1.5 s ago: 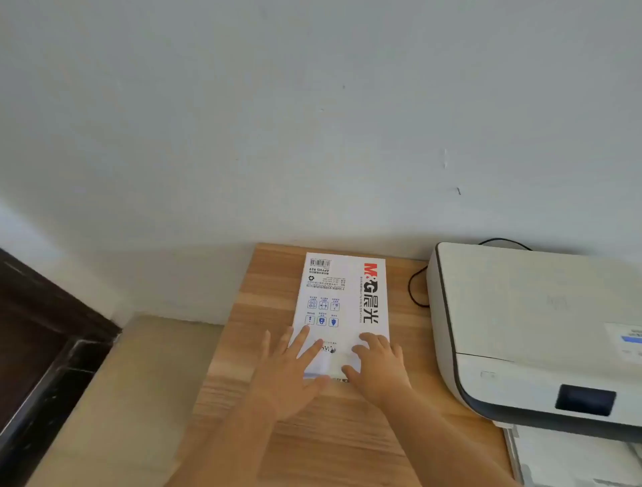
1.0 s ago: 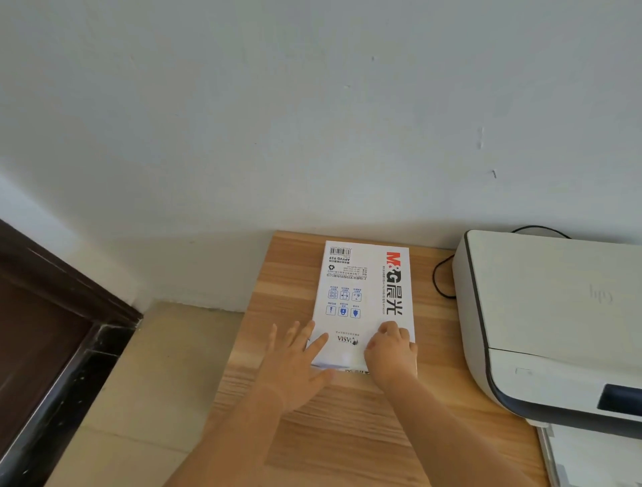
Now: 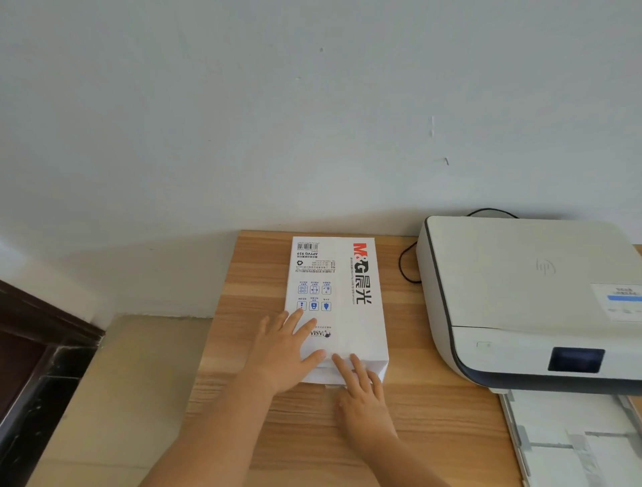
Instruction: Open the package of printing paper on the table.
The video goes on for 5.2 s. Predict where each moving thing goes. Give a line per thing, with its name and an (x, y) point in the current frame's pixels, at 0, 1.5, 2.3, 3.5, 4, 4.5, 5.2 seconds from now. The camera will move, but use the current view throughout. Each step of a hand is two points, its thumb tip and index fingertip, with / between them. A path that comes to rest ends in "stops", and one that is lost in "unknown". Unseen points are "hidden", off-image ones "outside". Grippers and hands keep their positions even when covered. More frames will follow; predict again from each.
left hand: (325, 350)/(315, 314) (333, 351)/(322, 316) (340, 378)/(344, 349) (315, 377)/(316, 374) (310, 386)/(314, 369) (308, 364)/(320, 351) (306, 416)/(320, 393)
right hand: (343, 417)/(341, 421) (388, 383)/(401, 354) (384, 378)/(385, 353) (349, 340)/(351, 333) (350, 350)/(354, 339) (355, 367)/(358, 344) (366, 381)/(375, 356)

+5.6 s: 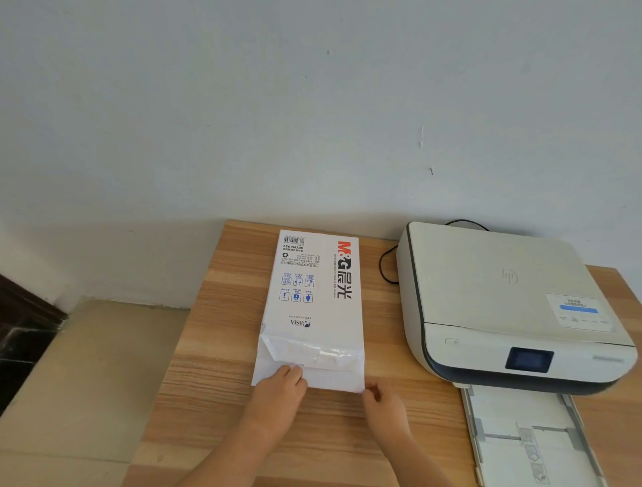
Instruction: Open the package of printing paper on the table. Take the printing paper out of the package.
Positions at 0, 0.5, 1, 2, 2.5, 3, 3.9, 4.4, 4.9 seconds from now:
stack of white printing paper: (313, 377) (315, 387) (314, 394) (307, 413) (308, 440) outside outside outside outside
left hand: (266, 440)/(288, 416) (295, 416)/(288, 403) (284, 395)/(275, 374) (281, 405)/(264, 372) (279, 459)/(257, 412) outside/(253, 447) outside outside outside
right hand: (366, 392)/(359, 385) (360, 391)/(355, 383) (360, 419)/(359, 407) (342, 415)/(354, 391) (346, 477)/(356, 425) outside/(363, 459) outside outside outside

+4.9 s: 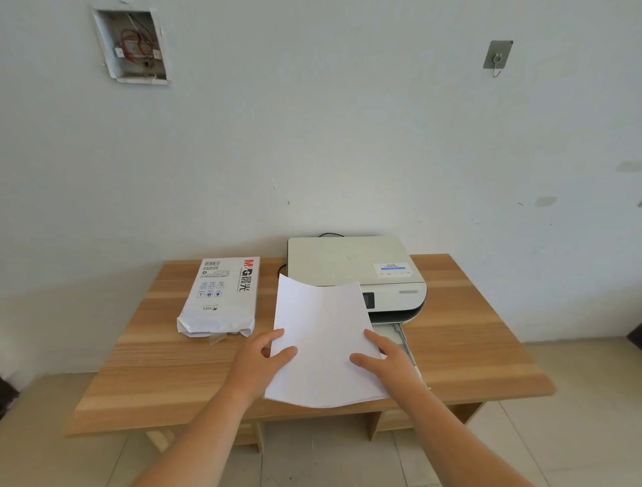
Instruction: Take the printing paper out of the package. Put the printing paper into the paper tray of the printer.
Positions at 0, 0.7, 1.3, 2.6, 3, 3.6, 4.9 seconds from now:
stack of white printing paper: (323, 343) (346, 341) (377, 351) (386, 378) (386, 381) (381, 374) (371, 355)
left hand: (294, 348)/(286, 330) (323, 347)/(312, 331) (356, 360)/(341, 343) (360, 390)/(355, 382) (358, 394)/(352, 387) (352, 384)/(347, 380) (332, 363)/(333, 351)
right hand: (351, 354)/(366, 330) (372, 351)/(382, 329) (405, 362)/(407, 343) (420, 385)/(417, 380) (425, 392)/(419, 388) (420, 386)/(415, 379) (402, 347)/(401, 343)

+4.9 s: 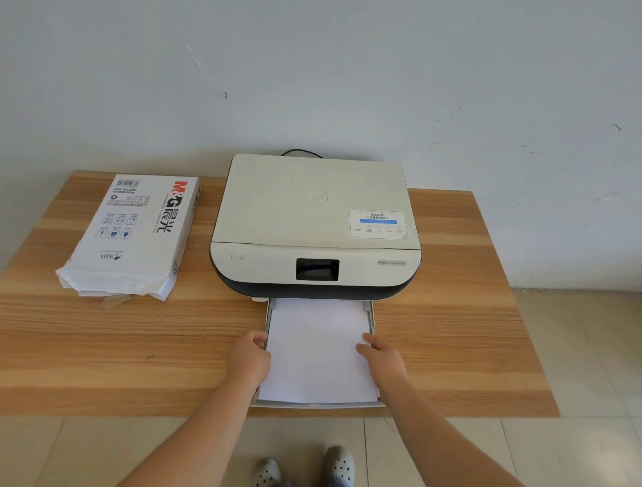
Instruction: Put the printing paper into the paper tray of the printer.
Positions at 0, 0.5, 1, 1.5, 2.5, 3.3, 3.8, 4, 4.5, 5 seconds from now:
left hand: (261, 356)/(267, 336) (268, 350)/(272, 332) (272, 345)/(274, 336) (274, 346)/(275, 336) (294, 390)/(316, 344) (296, 393)/(316, 345) (296, 392)/(316, 346) (295, 392)/(315, 346) (296, 390)/(313, 340) (295, 391)/(314, 340)
right hand: (361, 344)/(365, 333) (360, 337)/(363, 325) (368, 337)/(369, 329) (369, 344)/(370, 335) (342, 394)/(328, 336) (340, 394)/(331, 336) (341, 397)/(331, 339) (341, 394)/(333, 335) stops

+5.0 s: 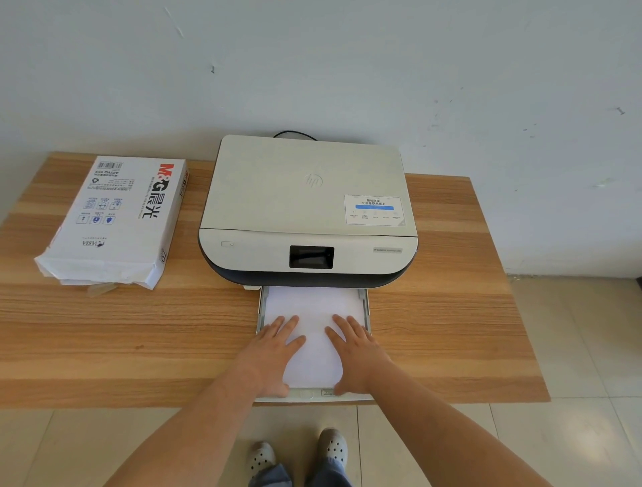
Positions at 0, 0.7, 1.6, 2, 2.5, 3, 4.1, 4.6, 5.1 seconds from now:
left hand: (288, 380)/(307, 329) (287, 379)/(314, 336) (271, 318)/(258, 315) (263, 316)/(260, 324) (263, 314)/(260, 324) (263, 314)/(261, 318) (264, 316)/(261, 315) (294, 373)/(287, 342) (291, 398)/(291, 344)
right hand: (334, 384)/(327, 321) (329, 383)/(325, 323) (376, 328)/(372, 336) (373, 328)/(370, 331) (375, 326)/(370, 332) (373, 322)/(368, 329) (378, 332)/(372, 331) (332, 385)/(342, 351) (325, 414)/(331, 357)

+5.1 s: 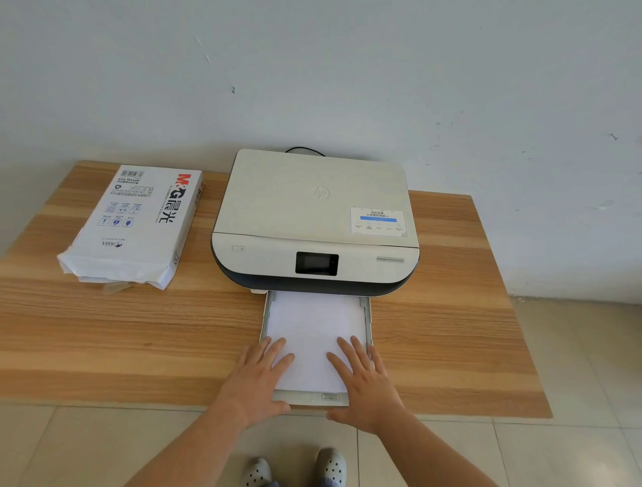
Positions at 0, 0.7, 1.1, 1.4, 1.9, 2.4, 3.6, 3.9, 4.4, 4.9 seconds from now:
stack of white printing paper: (315, 340) (316, 342) (315, 335) (316, 329) (317, 315) (316, 305) hidden hidden hidden hidden
printer paper tray: (315, 349) (316, 347) (316, 339) (316, 332) (317, 319) (316, 310) (316, 299) (317, 297) (316, 299) hidden
left hand: (292, 400)/(294, 347) (294, 392)/(291, 341) (296, 378)/(290, 326) (294, 376)/(287, 326) (291, 342)/(289, 286) (299, 314)/(292, 261) (285, 298)/(293, 252) (284, 297)/(293, 252) (283, 299)/(294, 252) (294, 299)/(293, 252)
right hand: (325, 418)/(333, 363) (331, 409)/(337, 355) (336, 389)/(339, 336) (337, 365)/(341, 312) (339, 338)/(346, 285) (340, 322)/(344, 266) (341, 303)/(343, 254) (342, 300)/(342, 254) (341, 301)/(342, 254) (336, 304)/(342, 254)

